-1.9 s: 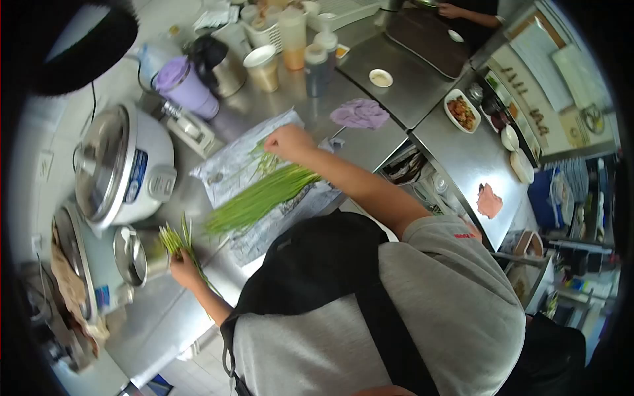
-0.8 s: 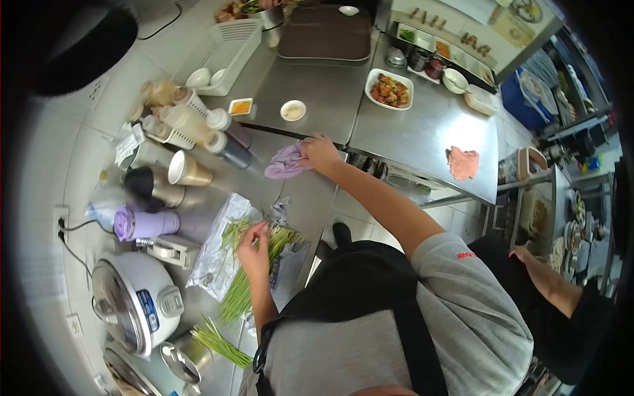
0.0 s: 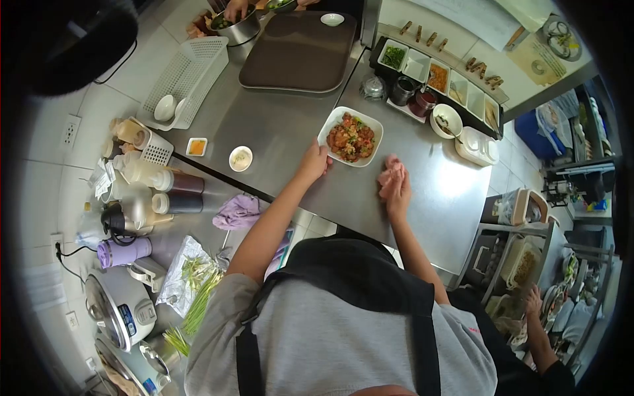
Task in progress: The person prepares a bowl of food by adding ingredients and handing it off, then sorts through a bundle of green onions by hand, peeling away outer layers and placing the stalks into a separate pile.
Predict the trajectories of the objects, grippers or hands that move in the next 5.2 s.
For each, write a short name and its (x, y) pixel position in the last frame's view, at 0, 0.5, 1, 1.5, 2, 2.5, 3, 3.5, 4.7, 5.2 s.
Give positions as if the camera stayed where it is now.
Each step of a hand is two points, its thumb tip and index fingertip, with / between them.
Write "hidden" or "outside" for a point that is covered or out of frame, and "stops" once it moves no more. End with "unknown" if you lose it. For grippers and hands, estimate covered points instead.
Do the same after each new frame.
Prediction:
white square bowl of food: (351, 137) (376, 150) (318, 71) (311, 50) stops
pink cloth: (390, 174) (349, 121) (382, 172) stops
wooden clothespin: (443, 45) (443, 45) (443, 45) (420, 35) (328, 52) (335, 79) (326, 105) (317, 134) hidden hidden
white paper order ticket: hidden hidden hidden hidden hidden hidden hidden (237, 55) (284, 137) (203, 108)
left hand: (324, 146)/(323, 137) (341, 147)/(342, 134) (293, 77)/(294, 72) (290, 56)/(283, 55) (249, 100)/(248, 89) (137, 40)/(133, 27) unknown
right hand: (397, 171)/(396, 161) (374, 122)/(354, 114) (422, 64)/(426, 58) (420, 32)/(423, 32) (331, 57)/(331, 52) (332, 87)/(335, 59) (337, 147)/(334, 135) (318, 145)/(316, 135) (296, 137)/(298, 134) (291, 140)/(289, 133)

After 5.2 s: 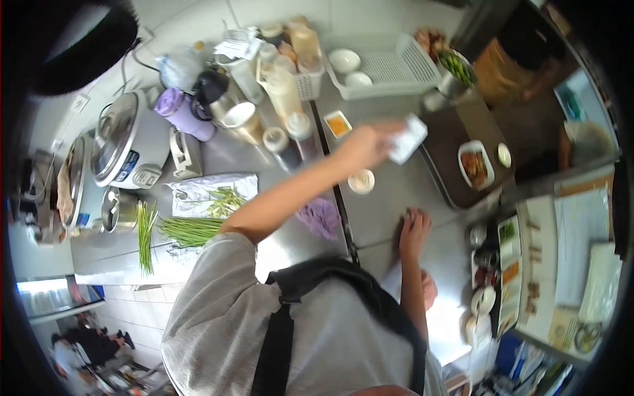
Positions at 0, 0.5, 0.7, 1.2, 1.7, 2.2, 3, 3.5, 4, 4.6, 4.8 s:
purple cloth: (319, 217) (319, 217) (319, 217) (319, 217) (316, 206) (305, 212) (296, 218) stops
white paper order ticket: (406, 139) (232, 26) (236, 32) (242, 42) (242, 42) hidden hidden hidden hidden hidden hidden
green onion stalk: hidden hidden hidden hidden hidden hidden (211, 223) (204, 220) (196, 220) (192, 219) (189, 220)
left hand: (394, 147)/(404, 127) (223, 19)/(218, 19) (224, 18)/(221, 23) (236, 48)/(227, 41) (313, 226)/(312, 214) (220, 225)/(223, 217) (211, 226)/(212, 219) (197, 228)/(198, 220) (189, 223)/(196, 221) (186, 224)/(191, 220) (184, 224)/(189, 219)
right hand: (409, 216)/(412, 211) (411, 216)/(413, 212) (410, 216)/(412, 213) (411, 217)/(414, 214) (328, 236)/(328, 224) (306, 233)/(312, 231) (219, 227)/(222, 220) (217, 221)/(219, 217) (201, 219)/(207, 216) (196, 223)/(201, 222) (201, 218)/(203, 216)

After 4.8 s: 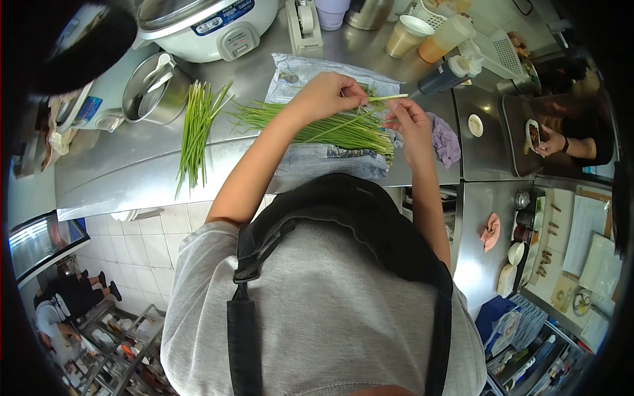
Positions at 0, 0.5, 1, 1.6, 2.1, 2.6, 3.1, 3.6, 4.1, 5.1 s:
green onion stalk: (369, 100) (336, 96) (343, 99) (295, 62) (317, 73) (296, 64) (250, 61) (199, 114) hidden hidden
left hand: (363, 102)/(361, 100) (331, 98)/(333, 103) (347, 106)/(349, 117) (293, 41)/(310, 36) (315, 43)/(329, 39) (294, 47)/(306, 40) (242, 43)/(252, 35) (208, 112)/(184, 102) (209, 114)/(189, 98) (365, 106)/(363, 106)
right hand: (394, 103)/(388, 103) (409, 100)/(403, 101) (378, 111)/(381, 105) (372, 104)/(376, 102) (334, 115)/(321, 121) (358, 102)/(340, 106) (330, 130)/(329, 143) (368, 89)/(360, 91) (380, 121)/(377, 118) (392, 111)/(391, 103)

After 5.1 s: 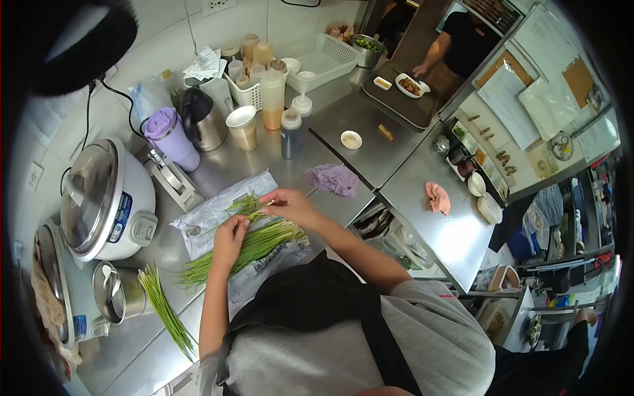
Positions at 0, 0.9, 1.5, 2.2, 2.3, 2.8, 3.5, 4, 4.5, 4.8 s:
green onion stalk: (252, 215) (243, 206) (235, 208) (229, 224) (229, 224) (217, 217) (178, 218) (191, 219) (196, 224) (187, 229)
left hand: (247, 222)/(247, 220) (237, 214)/(237, 216) (231, 217)/(234, 221) (240, 227)/(239, 231) (239, 228)/(237, 233) (221, 223)/(231, 223) (160, 202)/(169, 190) (176, 207)/(184, 195) (173, 212)/(182, 198) (163, 215)/(167, 205)
right hand: (265, 210)/(262, 202) (259, 205)/(255, 202) (265, 196)/(262, 194) (249, 223)/(248, 216) (252, 224)/(251, 217) (264, 211)/(261, 202) (231, 231)/(230, 232) (221, 236)/(218, 231) (220, 232)/(225, 233) (236, 208)/(234, 210)

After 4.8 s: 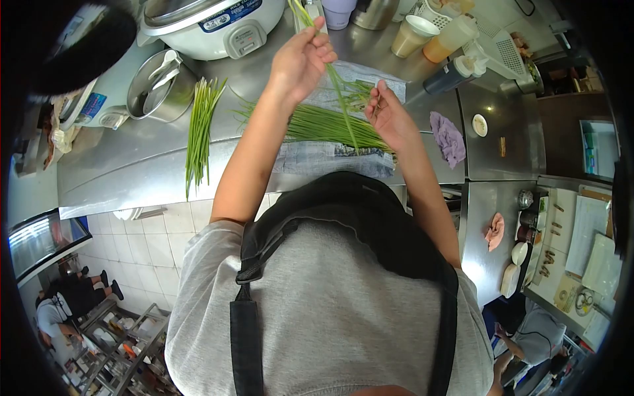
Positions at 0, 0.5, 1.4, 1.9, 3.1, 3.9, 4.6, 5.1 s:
green onion stalk: (325, 59) (305, 51) (298, 58) (261, 60) hidden hidden hidden hidden
green onion stalk: hidden hidden hidden hidden (364, 122) (347, 71) (328, 57) (312, 48)
left hand: (312, 28)/(325, 23) (286, 23)/(299, 14) (276, 27)/(285, 18) (235, 37)/(238, 27) (317, 93)/(320, 79) (345, 71)/(352, 84) (326, 34)/(342, 32) (310, 38)/(323, 34)
right hand: (381, 85)/(376, 85) (351, 113)/(343, 113) (331, 111)/(324, 114) (379, 94)/(374, 96) (389, 129)/(390, 125) (404, 103)/(403, 92) (372, 106)/(379, 109) (352, 107)/(344, 114)

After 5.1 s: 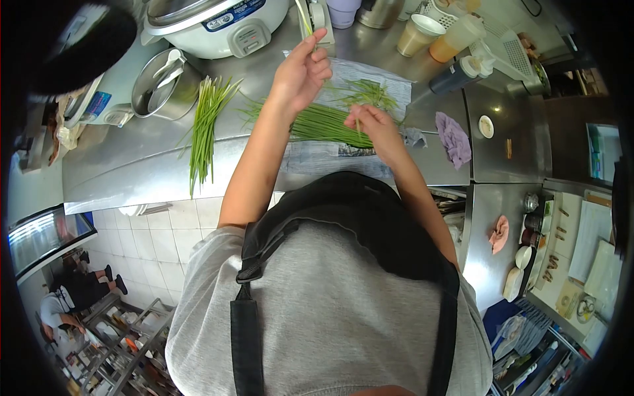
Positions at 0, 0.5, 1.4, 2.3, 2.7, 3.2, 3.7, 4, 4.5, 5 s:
small bunch of peeled green onions: (205, 128) (205, 128) (212, 116) (210, 127) stops
green onion stalk: (315, 48) (320, 58) (215, 109) hidden hidden hidden hidden hidden hidden hidden
green onion stalk: hidden hidden hidden (364, 103) (312, 54) (317, 59) (266, 56) (211, 99) hidden hidden
left hand: (312, 38)/(326, 34) (316, 44)/(332, 41) (224, 110)/(210, 98) (357, 114)/(365, 122) (311, 51)/(329, 57) (309, 35)/(328, 34) (263, 48)/(279, 44) (210, 100)/(209, 95) (337, 113)/(342, 99) (357, 123)/(360, 116)
right hand: (355, 107)/(347, 115) (341, 115)/(330, 127) (388, 144)/(389, 139) (418, 100)/(417, 91) (395, 102)/(396, 94) (332, 129)/(328, 142) (380, 96)/(375, 89) (392, 130)/(393, 126) (388, 139)/(389, 134) (406, 113)/(405, 106)

